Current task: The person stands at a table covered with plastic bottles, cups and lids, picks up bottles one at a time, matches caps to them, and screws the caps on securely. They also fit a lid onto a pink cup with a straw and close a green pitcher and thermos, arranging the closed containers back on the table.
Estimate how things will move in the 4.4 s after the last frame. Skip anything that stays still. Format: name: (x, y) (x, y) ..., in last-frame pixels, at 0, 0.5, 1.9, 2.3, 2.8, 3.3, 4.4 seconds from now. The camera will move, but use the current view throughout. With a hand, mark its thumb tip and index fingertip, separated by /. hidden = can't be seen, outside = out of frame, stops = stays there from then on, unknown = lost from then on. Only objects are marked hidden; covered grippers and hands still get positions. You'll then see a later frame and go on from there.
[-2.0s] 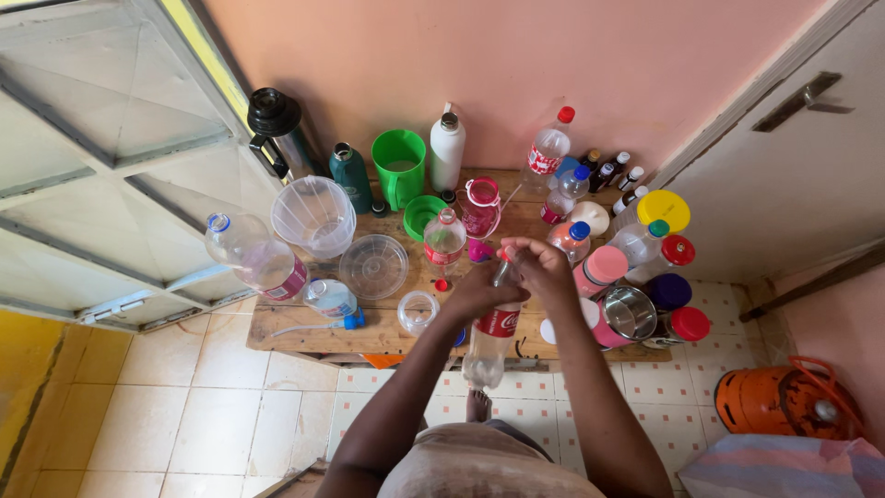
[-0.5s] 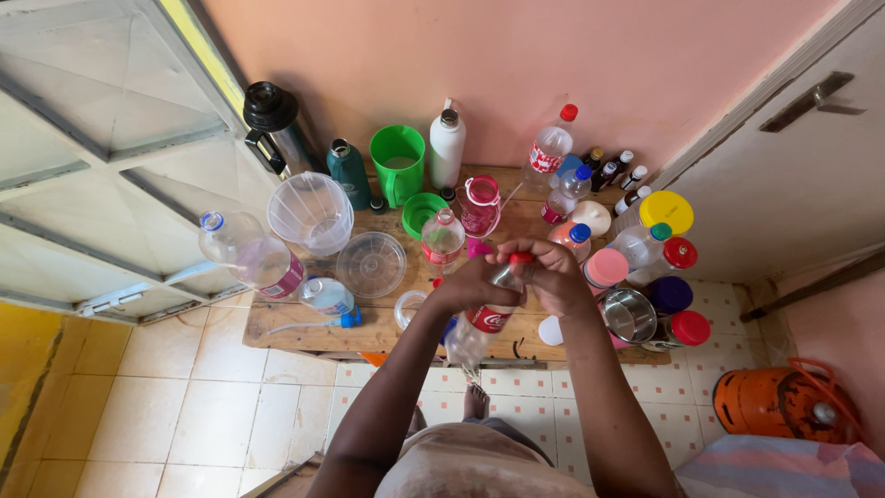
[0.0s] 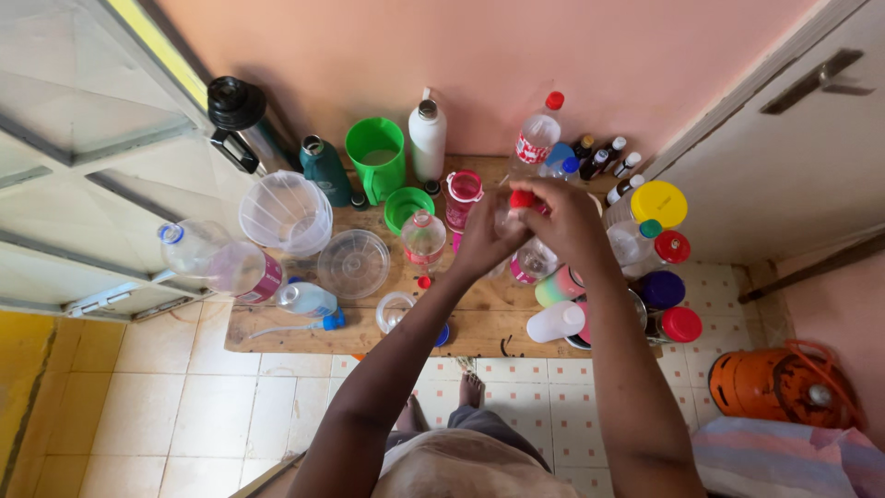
capped Coca-Cola bottle: (509, 232) (530, 203) stops
red bottle cap: (521, 201) (542, 187) stops
pink and purple lid with straw: (458, 242) (458, 242) (458, 242) (458, 242) (463, 235) (492, 255) (553, 186)
left hand: (539, 230)/(514, 183) (524, 220)/(506, 174) (497, 274)/(478, 246) (477, 264)/(472, 242) (467, 257)/(462, 243) (493, 290)/(487, 277) (494, 204)/(442, 192)
right hand: (519, 212)/(517, 183) (538, 196)/(535, 176) (515, 202)/(520, 179) (493, 249)/(498, 238) (487, 272)/(490, 266) (514, 271)/(487, 269) (581, 228)/(550, 213)

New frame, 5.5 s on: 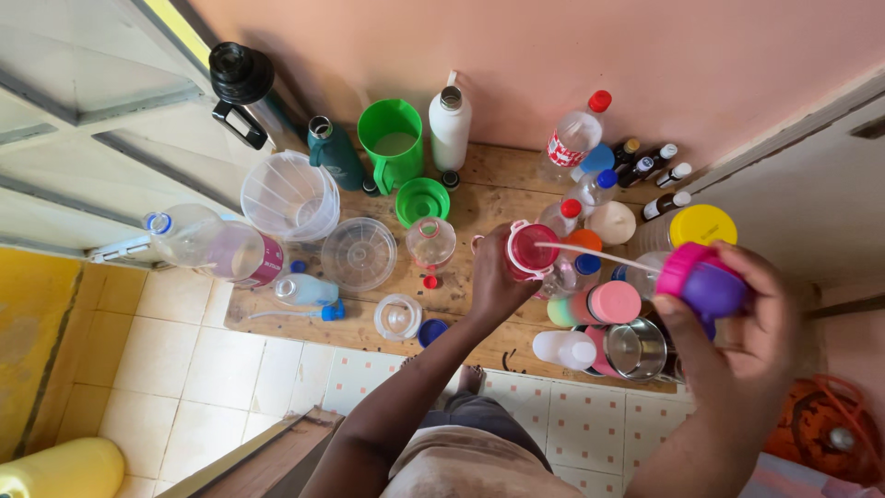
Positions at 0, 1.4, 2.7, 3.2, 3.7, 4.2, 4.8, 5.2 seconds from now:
pink water bottle with strap: (527, 256) (511, 363) (505, 326) (510, 317) (504, 371) (504, 364) (512, 352) (511, 326)
pink and purple lid with straw: (702, 284) (552, 317) (538, 240) (549, 238) (534, 280) (533, 262) (544, 280) (529, 268)
left hand: (543, 277)/(517, 226) (519, 369)/(557, 316) (548, 312)/(530, 239) (549, 312)/(539, 240) (514, 351)/(553, 299) (520, 336)/(550, 278) (541, 349)/(552, 272) (545, 333)/(530, 258)
right hand: (664, 302)/(727, 260) (591, 357)/(528, 266) (494, 265)/(552, 199) (519, 256)/(541, 197) (557, 321)/(524, 230) (553, 295)/(534, 213) (530, 307)/(535, 233) (498, 289)/(515, 243)

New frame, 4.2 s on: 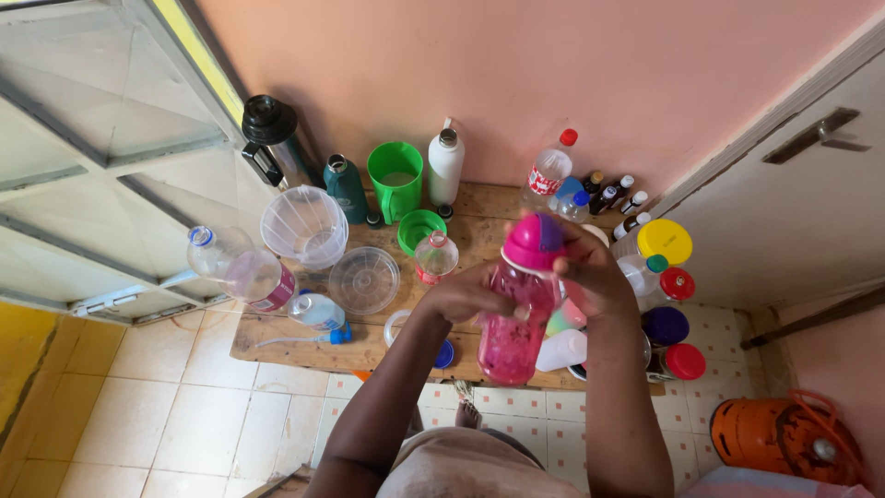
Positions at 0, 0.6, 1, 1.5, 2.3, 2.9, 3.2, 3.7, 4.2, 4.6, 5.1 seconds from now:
pink water bottle with strap: (516, 326) (523, 313) (518, 298) (514, 306) (514, 347) (514, 323) (510, 325) (517, 271) stops
pink and purple lid with straw: (535, 242) (544, 255) (529, 254) (534, 258) (544, 268) (526, 242) (521, 243) (528, 243) (531, 259) stops
left hand: (525, 314)/(543, 272) (543, 322)/(545, 266) (543, 315)/(526, 258) (539, 314)/(525, 259) (528, 317)/(549, 299) (525, 293)/(536, 272) (518, 292)/(529, 270) (541, 279)/(499, 239) (547, 289)/(505, 243) stops
right hand: (553, 261)/(530, 212) (535, 276)/(532, 226) (505, 275)/(516, 238) (523, 267)/(524, 240) (552, 268)/(531, 238) (544, 208)/(507, 195) (541, 212)/(507, 193) (554, 219)/(516, 224) (558, 229)/(521, 238) (526, 258)/(542, 221) (518, 252)/(533, 224)

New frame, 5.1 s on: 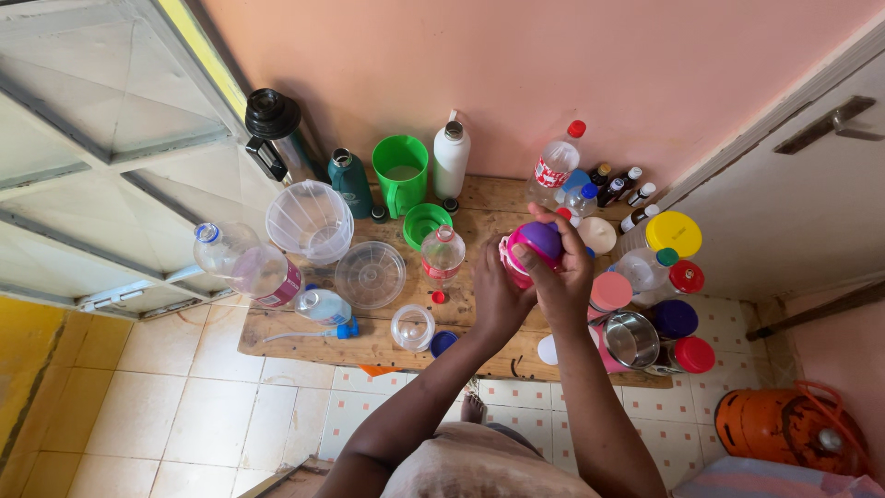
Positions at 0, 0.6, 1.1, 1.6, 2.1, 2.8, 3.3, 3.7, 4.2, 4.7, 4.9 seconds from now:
pink water bottle with strap: (521, 270) (519, 267) (515, 271) (513, 274) (495, 283) (506, 224) (519, 226) stops
pink and purple lid with straw: (535, 248) (532, 244) (527, 249) (524, 252) (502, 263) (513, 205) (529, 207) stops
left hand: (548, 280)/(505, 235) (545, 277)/(502, 233) (539, 271)/(505, 236) (542, 279)/(505, 240) (517, 288)/(489, 258) (531, 220)/(501, 199) (540, 224)/(514, 199) (523, 237)/(499, 210) (412, 329)/(427, 309) (419, 241)/(418, 235) (439, 224)/(432, 213)
right hand: (521, 246)/(536, 216) (520, 255)/(545, 211) (505, 264)/(532, 222) (528, 273)/(557, 220) (514, 311)/(517, 297) (479, 303)/(503, 280) (483, 299)/(509, 281) (484, 303)/(501, 287) (488, 289)/(492, 274) (471, 234)/(473, 220) (463, 236)/(459, 212)

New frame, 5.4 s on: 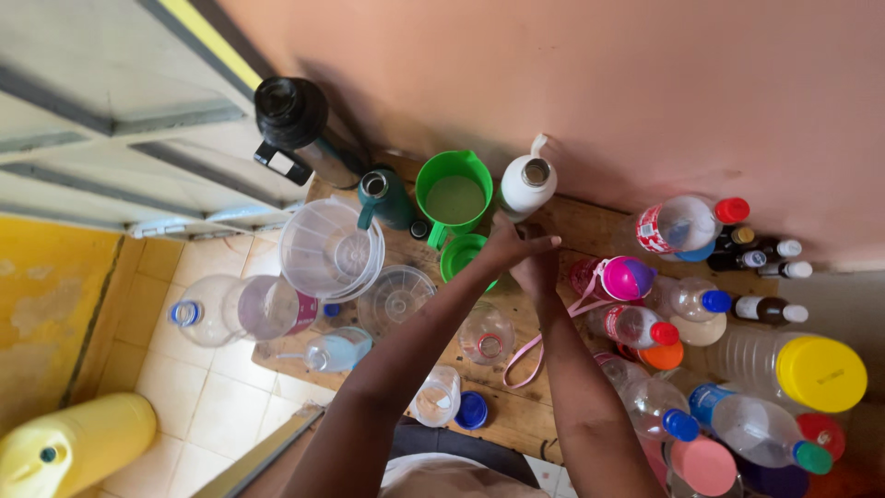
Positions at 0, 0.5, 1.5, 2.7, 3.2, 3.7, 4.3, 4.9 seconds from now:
white thermos cap with dark inside: (530, 232) (531, 256) (545, 166) (538, 180) (526, 192) (527, 195) (527, 195) (530, 185)
left hand: (555, 240)/(512, 203) (553, 204)/(500, 167) (548, 212)/(514, 168) (550, 218)/(515, 172) stops
right hand: (507, 249)/(520, 234) (515, 262)/(536, 245) (549, 188)/(538, 149) (541, 203)/(554, 171) (537, 202)/(524, 168) (537, 197)/(521, 180) (542, 200)/(527, 183) (538, 205)/(551, 175)

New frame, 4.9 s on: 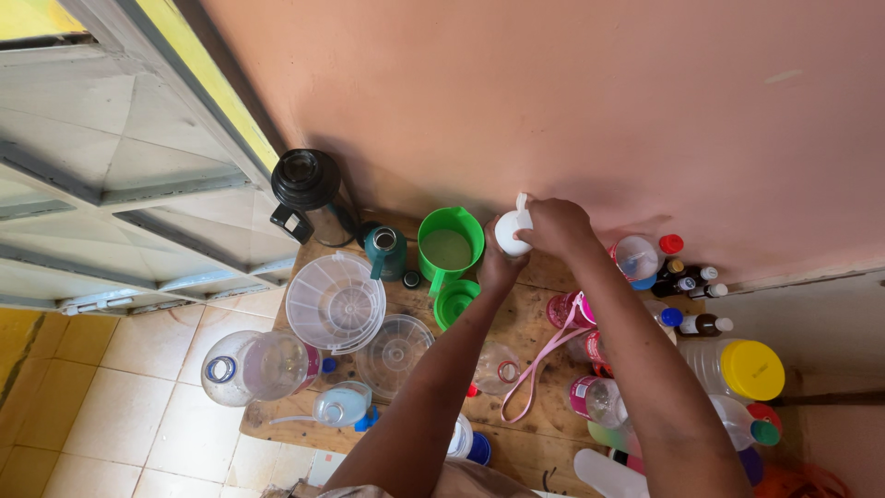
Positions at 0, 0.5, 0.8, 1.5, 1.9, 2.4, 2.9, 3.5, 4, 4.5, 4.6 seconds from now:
uncapped Coca-Cola bottle: (496, 368) (496, 368) (496, 368) (496, 368) (496, 368) (496, 368) (496, 368) (529, 432) (527, 355) (520, 354) (520, 350)
right hand: (525, 241)/(533, 216) (515, 234)/(518, 215) (506, 229)/(523, 212) (517, 241)/(511, 214) (522, 241)/(511, 223) (496, 224)/(512, 216) (525, 267)/(556, 231) (546, 421)/(537, 416) (550, 341)/(510, 349) (557, 346)/(510, 357) (561, 348)/(514, 357)

